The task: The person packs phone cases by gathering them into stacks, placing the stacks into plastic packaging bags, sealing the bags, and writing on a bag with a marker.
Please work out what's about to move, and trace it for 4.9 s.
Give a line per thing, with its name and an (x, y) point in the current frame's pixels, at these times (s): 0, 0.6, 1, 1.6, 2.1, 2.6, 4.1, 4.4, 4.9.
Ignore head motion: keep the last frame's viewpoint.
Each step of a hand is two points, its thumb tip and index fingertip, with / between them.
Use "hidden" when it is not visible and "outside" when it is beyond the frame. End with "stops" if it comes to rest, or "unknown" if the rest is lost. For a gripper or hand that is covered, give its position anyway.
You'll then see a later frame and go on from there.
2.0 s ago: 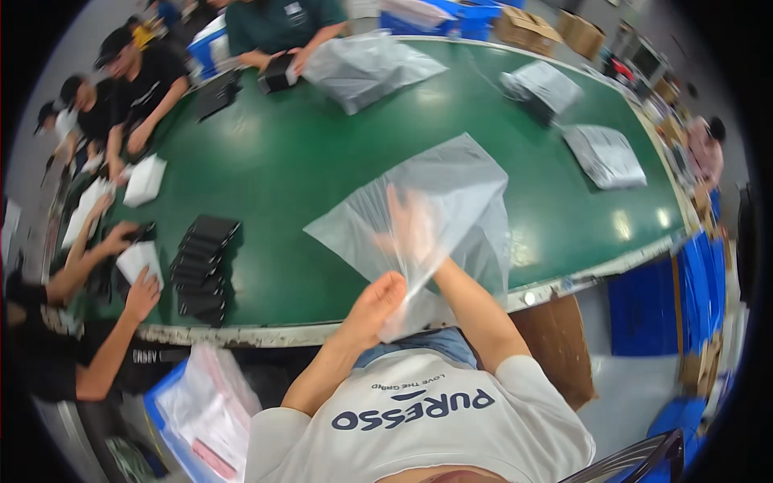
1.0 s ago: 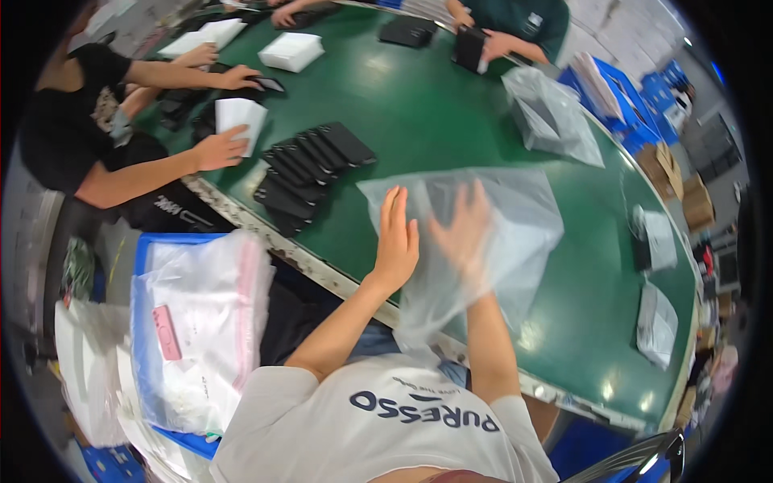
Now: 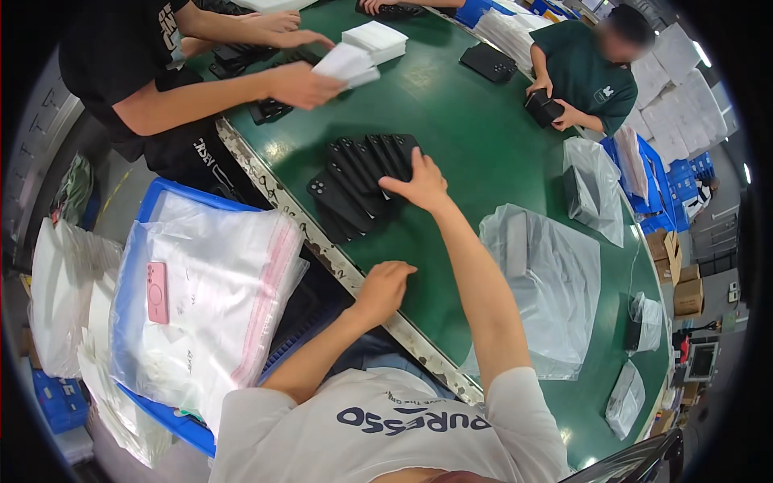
translucent plastic packaging bag: (543, 287) (543, 287) (543, 287) (543, 287) (543, 287) (563, 309) (552, 295) stops
small stack of black phone cases: (386, 159) (451, 231) (476, 300) (477, 311) (566, 381) (557, 339) hidden hidden hidden
stack of black phone cases: (344, 203) (344, 203) (344, 203) (344, 203) (344, 203) (344, 203) (397, 229) (424, 224) (420, 227)
left hand: (406, 281)/(416, 269) (394, 239)/(397, 216) (470, 254)/(472, 263) (450, 244)/(456, 268) (517, 357)/(525, 339) (546, 341)/(548, 335) (364, 250)/(359, 240) (413, 226)/(401, 225) (378, 208)/(369, 197)
right hand: (386, 182)/(420, 150) (457, 256)/(471, 231) (457, 309)/(490, 291) (464, 325)/(479, 313) (538, 391)/(548, 395) (519, 331)/(531, 329) (409, 232)/(423, 209) (427, 248)/(449, 219) (406, 272)/(436, 229)

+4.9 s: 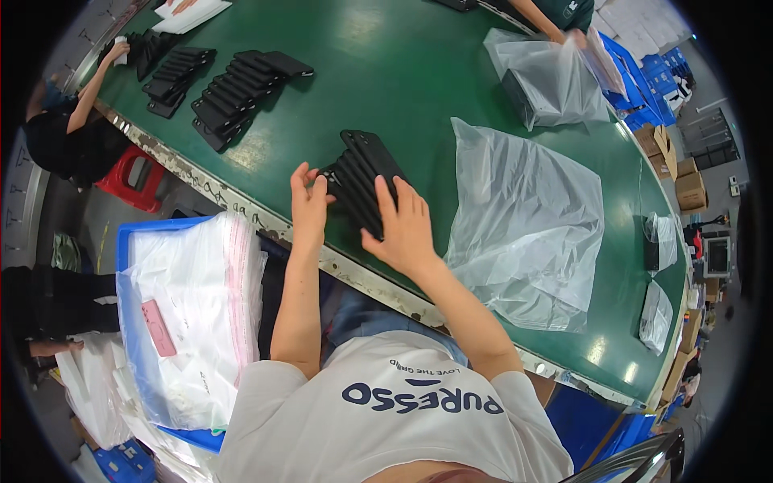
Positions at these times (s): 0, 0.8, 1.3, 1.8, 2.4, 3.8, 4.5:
stack of black phone cases: (365, 181) (392, 201) (395, 210) (421, 170) (427, 158) (407, 181) (395, 194)
small bunch of black phone cases: (278, 66) (278, 66) (278, 66) (289, 66) (387, 136) hidden hidden
left hand: (320, 174)/(311, 165) (344, 145)/(375, 171) (378, 161)/(382, 152) (302, 67)/(272, 57) (371, 124)/(346, 128) (410, 194)/(394, 165) (415, 220)/(407, 151)
right hand: (370, 231)/(385, 176) (393, 226)/(421, 189) (411, 235)/(421, 191) (432, 195)/(450, 160) (431, 183)/(461, 158) (417, 215)/(446, 195) (418, 264)/(427, 227)

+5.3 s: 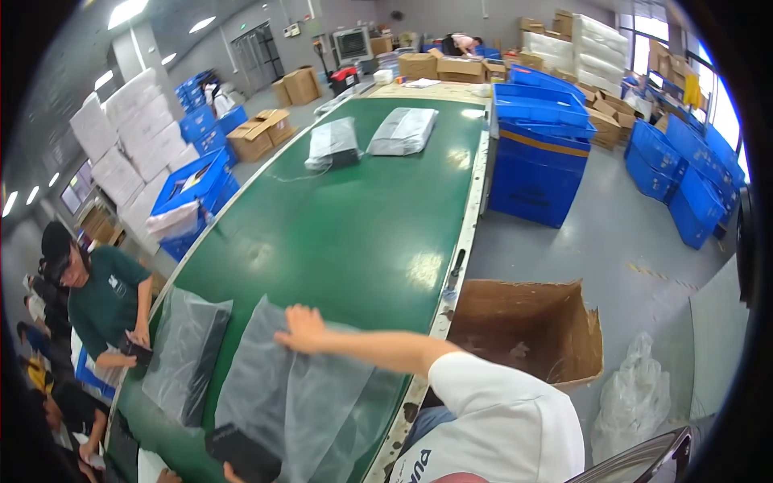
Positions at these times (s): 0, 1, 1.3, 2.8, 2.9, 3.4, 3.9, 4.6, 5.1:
translucent plastic packaging bag: (308, 392) (275, 388) (258, 381) (266, 388) (268, 389) (290, 402) (297, 402) (303, 398) (318, 375)
left hand: (227, 447)/(231, 431) (213, 426)/(205, 412) (280, 391)/(269, 373) (308, 378)/(291, 356) (308, 381)/(290, 359) (299, 380)/(276, 357) (312, 367)/(282, 345) (326, 404)/(285, 400) outside
right hand: (278, 336)/(290, 313) (304, 421)/(304, 416) (282, 414)/(287, 408) (299, 419)/(298, 415) (299, 417)/(297, 413) (312, 422)/(313, 418) (385, 352)/(386, 351) (348, 373)/(322, 384) outside

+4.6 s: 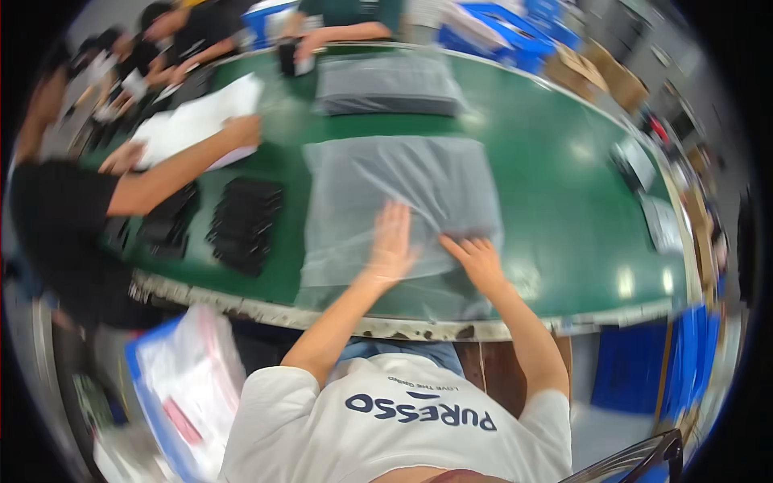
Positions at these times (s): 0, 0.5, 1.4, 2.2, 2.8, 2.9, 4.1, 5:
translucent plastic packaging bag: (401, 220) (431, 225) (431, 225) (431, 225) (431, 225) (431, 225) (431, 225) (443, 219)
thick stack of black phone cases: (246, 223) (246, 223) (268, 219) (270, 238) (274, 246) (275, 242) (390, 321) (464, 220)
left hand: (419, 247)/(408, 205) (242, 280)/(237, 278) (279, 253)/(241, 236) (264, 240)/(248, 234) (268, 245)/(251, 243) (271, 247)/(246, 233) (376, 318)/(388, 308) (440, 234)/(450, 193)
right hand: (465, 256)/(445, 236) (304, 241)/(296, 220) (286, 245)/(296, 205) (289, 268)/(298, 222) (283, 268)/(301, 237) (290, 275)/(303, 234) (447, 255)/(436, 249) (463, 241)/(513, 232)

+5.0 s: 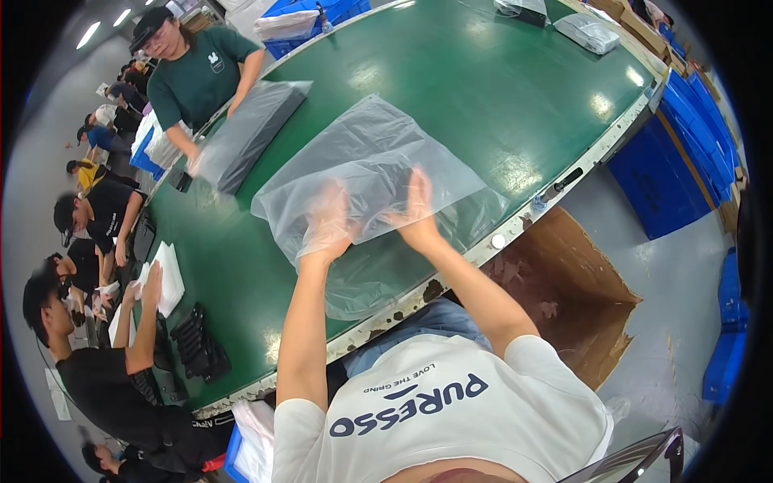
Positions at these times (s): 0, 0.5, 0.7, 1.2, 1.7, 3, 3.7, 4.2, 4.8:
translucent plastic packaging bag: (368, 199) (376, 199) (371, 202) (380, 201) (370, 183) (357, 164) (379, 146) (370, 182) (369, 174)
thin adhesive backing strip: hidden hidden hidden (455, 248) (431, 266) hidden hidden hidden hidden
left hand: (359, 221)/(339, 183) (362, 227)/(368, 210) (371, 229)/(381, 212) (381, 222)/(400, 193) (368, 222)/(388, 188) (331, 257)/(329, 244) (307, 188)/(316, 192) (300, 224)/(301, 225) (303, 210)/(296, 193)
right hand: (386, 210)/(419, 167) (380, 206)/(404, 178) (394, 226)/(413, 174) (460, 251)/(462, 245) (487, 283)/(492, 273) (465, 84)/(459, 89) (472, 94)/(470, 97) (454, 128)/(448, 134) (543, 206)/(556, 207)

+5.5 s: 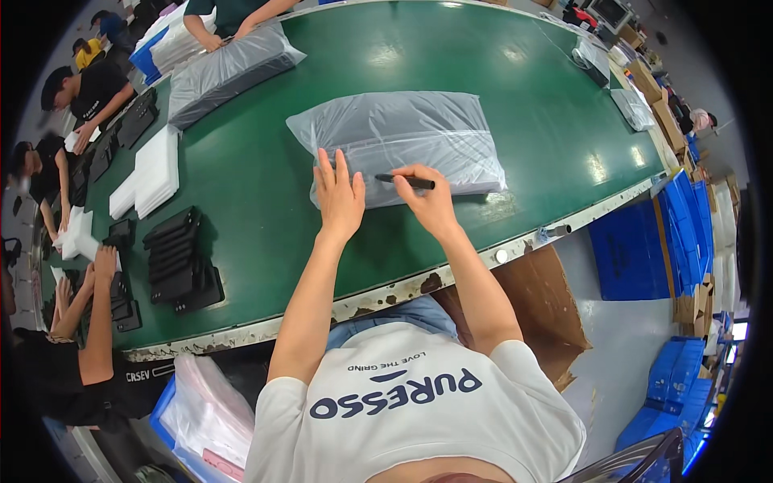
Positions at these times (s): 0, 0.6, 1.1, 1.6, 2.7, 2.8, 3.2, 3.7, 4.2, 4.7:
translucent plastic packaging bag: (399, 145) (399, 145) (421, 144) (457, 124) (451, 125) (451, 125) (451, 125) hidden hidden hidden
black marker: (406, 181) (431, 178) (556, 204) hidden hidden hidden hidden hidden hidden hidden
black phone case with white insert: hidden hidden hidden hidden (187, 188) (181, 206) (197, 243) (253, 259) (240, 276) (241, 277)
right hand: (398, 179)/(400, 180) (419, 176)/(421, 178) (546, 198)/(541, 198) (576, 220)/(577, 221) (206, 186)/(203, 176) (201, 196)/(191, 186) (219, 232)/(198, 192) unknown

